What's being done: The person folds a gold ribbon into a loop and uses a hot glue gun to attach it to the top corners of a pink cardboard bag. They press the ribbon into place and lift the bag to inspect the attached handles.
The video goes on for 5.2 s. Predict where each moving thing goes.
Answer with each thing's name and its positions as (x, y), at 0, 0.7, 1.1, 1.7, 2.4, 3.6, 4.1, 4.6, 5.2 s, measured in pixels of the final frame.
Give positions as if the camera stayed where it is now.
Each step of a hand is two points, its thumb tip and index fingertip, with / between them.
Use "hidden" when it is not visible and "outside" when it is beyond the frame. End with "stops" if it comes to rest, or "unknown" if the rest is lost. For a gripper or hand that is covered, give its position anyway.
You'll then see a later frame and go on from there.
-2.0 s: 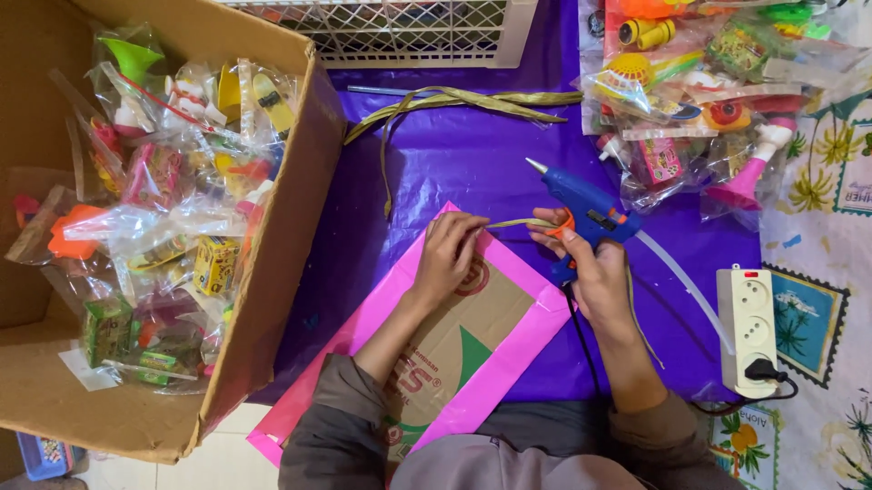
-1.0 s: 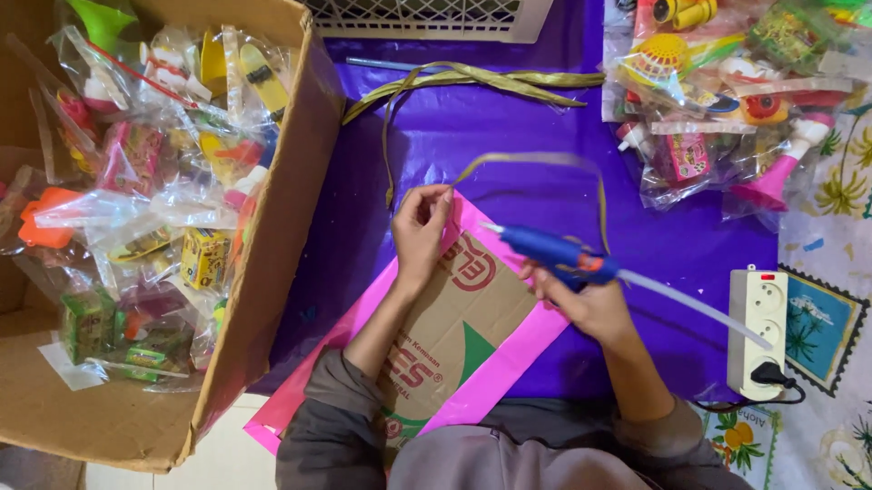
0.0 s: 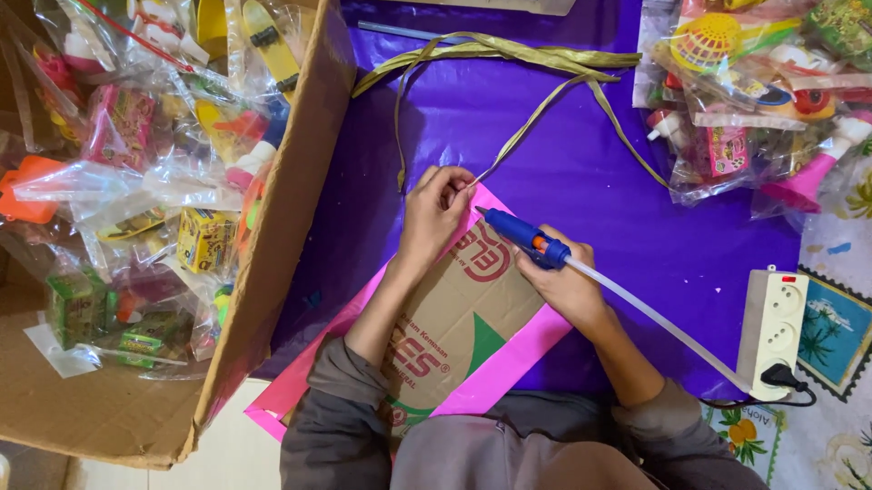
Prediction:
blue hot glue gun: (526, 240) (520, 239) (520, 238) (522, 237) (522, 236) (525, 232) (530, 218) (529, 187) (512, 185)
gold ribbon strip: (586, 78) (585, 80) (585, 80) (586, 80) (585, 80) (586, 81) (588, 79) (595, 91) (577, 118)
left hand: (469, 192)/(472, 179) (471, 193)/(472, 180) (471, 194)/(471, 181) (472, 192)/(472, 181) (471, 190)/(471, 179) (472, 189)/(477, 179) (467, 191)/(472, 177) (487, 208)/(485, 179) (459, 188)/(464, 173)
right hand: (519, 255)/(530, 256) (517, 255)/(527, 259) (516, 254)/(529, 258) (520, 254)/(527, 257) (520, 253)/(525, 254) (521, 250)/(534, 258) (527, 241)/(548, 237) (507, 211)/(520, 204) (495, 213)/(504, 205)

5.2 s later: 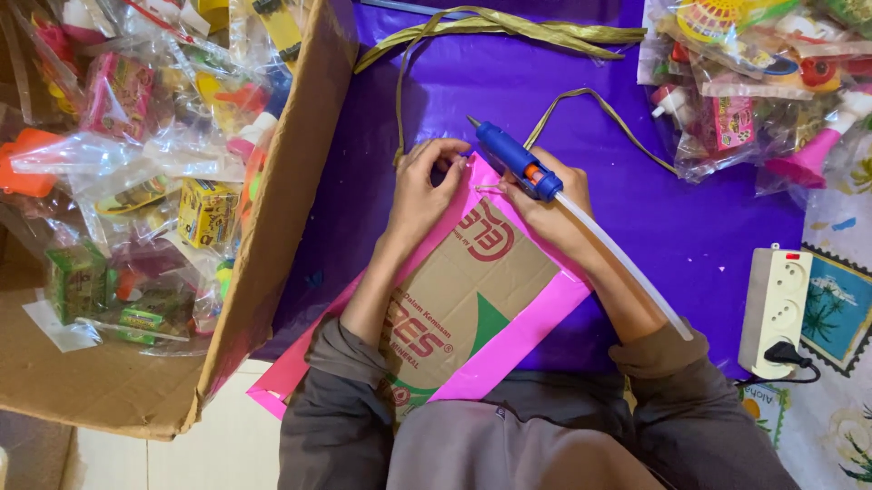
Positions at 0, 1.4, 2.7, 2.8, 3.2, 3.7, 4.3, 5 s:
blue hot glue gun: (518, 161) (512, 157) (510, 157) (510, 157) (511, 157) (513, 158) (543, 157) (714, 223)
gold ribbon strip: (586, 90) (584, 80) (582, 81) (582, 81) (583, 81) (584, 82) (617, 117) (617, 117)
left hand: (463, 166)/(468, 150) (480, 187)/(475, 158) (477, 191)/(475, 160) (477, 191)/(475, 162) (480, 192)/(475, 163) (477, 188)/(475, 161) (453, 153)/(461, 152) (499, 157)/(488, 166)
right hand: (500, 190)/(510, 181) (505, 188)/(512, 180) (504, 188)/(511, 179) (503, 187)/(510, 179) (503, 187)/(510, 179) (505, 188)/(508, 178) (526, 183)/(536, 172) (669, 227)/(671, 219)

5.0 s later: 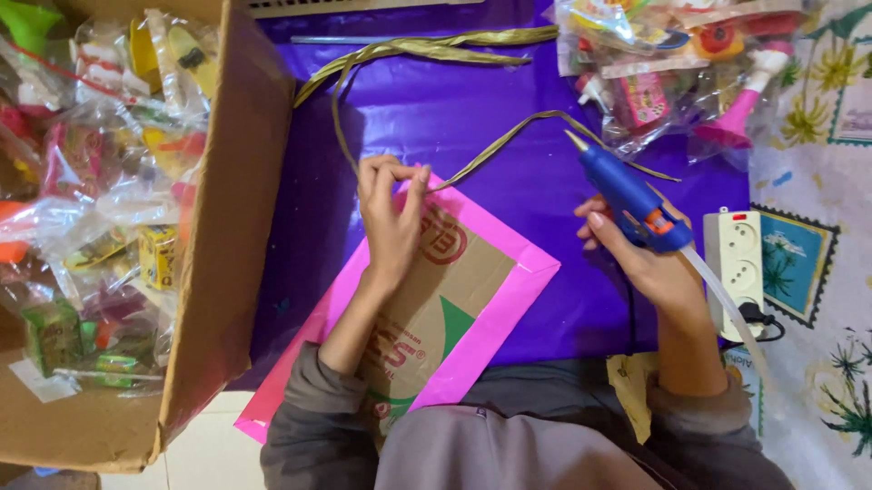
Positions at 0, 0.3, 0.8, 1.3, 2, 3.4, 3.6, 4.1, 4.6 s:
blue hot glue gun: (634, 200) (718, 218) (767, 251) (746, 249) (626, 298) (589, 307) stops
gold ribbon strip: (553, 113) (553, 113) (553, 113) (554, 118) (541, 110) (536, 122) stops
left hand: (427, 170)/(419, 180) (554, 219)/(540, 218) (661, 189)/(685, 171) (636, 221)/(654, 217) (525, 245)/(544, 233) (528, 253)/(533, 251) stops
right hand: (593, 211)/(596, 203) (672, 224)/(665, 225) (715, 245)/(705, 251) (698, 249)/(691, 256) (595, 307)/(607, 311) (580, 321)/(592, 328) (581, 322)/(591, 329) (579, 319)/(597, 328) (571, 318)/(601, 330)

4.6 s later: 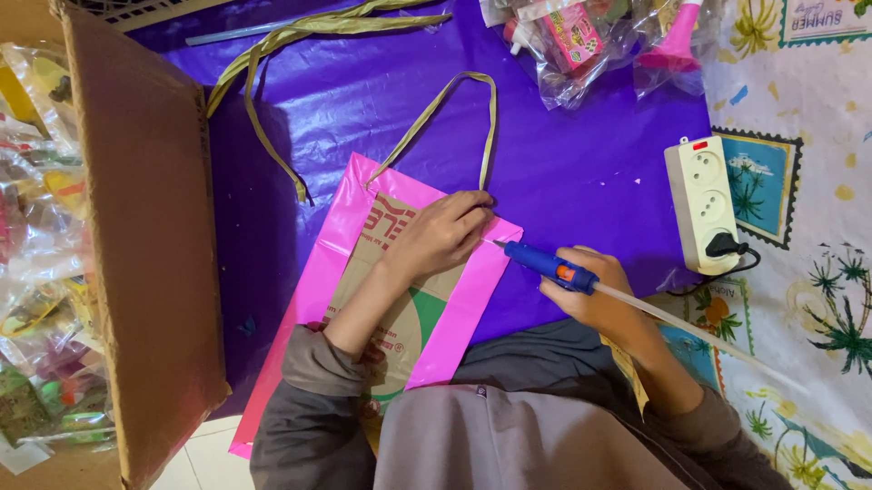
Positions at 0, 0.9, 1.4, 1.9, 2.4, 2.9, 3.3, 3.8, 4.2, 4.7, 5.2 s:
blue hot glue gun: (550, 268) (546, 269) (525, 254) (615, 176) (606, 168) (556, 202) (552, 201) (564, 200) stops
right hand: (538, 279)/(569, 288) (542, 281)/(568, 287) (535, 270)/(552, 250) (608, 194)/(593, 203) (595, 199)/(573, 174) (584, 225)/(567, 191) (572, 222)/(556, 185) (504, 245)/(509, 247) stops

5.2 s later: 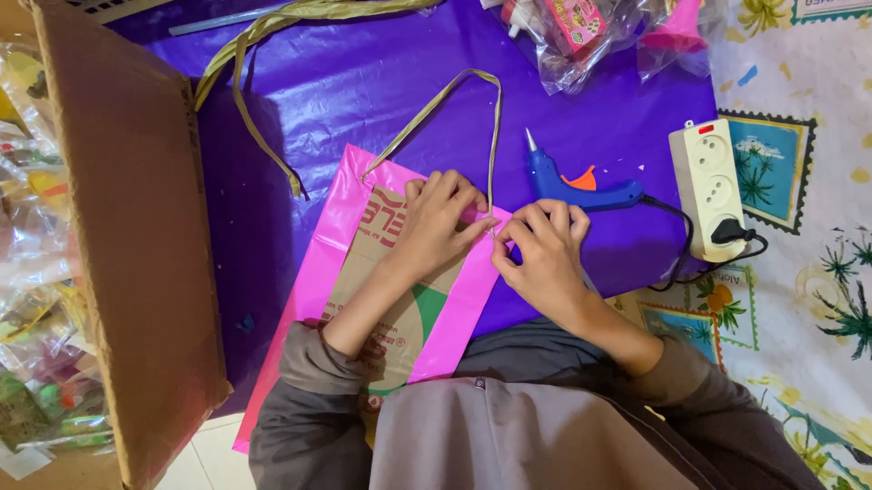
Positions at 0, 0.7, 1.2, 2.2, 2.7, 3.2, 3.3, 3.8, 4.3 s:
right hand: (501, 239)/(505, 244) (504, 250)/(496, 247) (506, 254)/(494, 247) (506, 257)/(490, 240) (507, 257)/(492, 246) (506, 259)/(489, 240) (508, 259)/(490, 241) (593, 217)/(569, 175) (598, 222)/(576, 178)

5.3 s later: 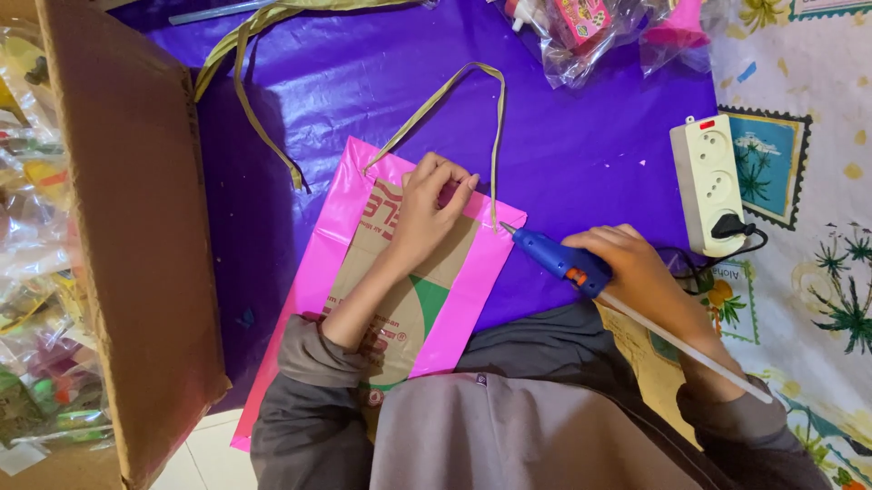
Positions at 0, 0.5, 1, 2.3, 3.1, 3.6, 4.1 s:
blue hot glue gun: (563, 261) (556, 264) (559, 263) (567, 261) (450, 189) (407, 176) (403, 176)
left hand: (477, 183)/(467, 188) (477, 181)/(466, 189) (478, 182)/(468, 189) (476, 181)/(467, 187) (336, 168)/(331, 158) (343, 164)/(333, 155) (343, 164)/(334, 154)
right hand: (573, 279)/(562, 246) (566, 278)/(554, 249) (570, 276)/(556, 248) (578, 279)/(565, 249) (467, 215)/(459, 194) (416, 199)/(422, 186) (412, 197)/(419, 186)

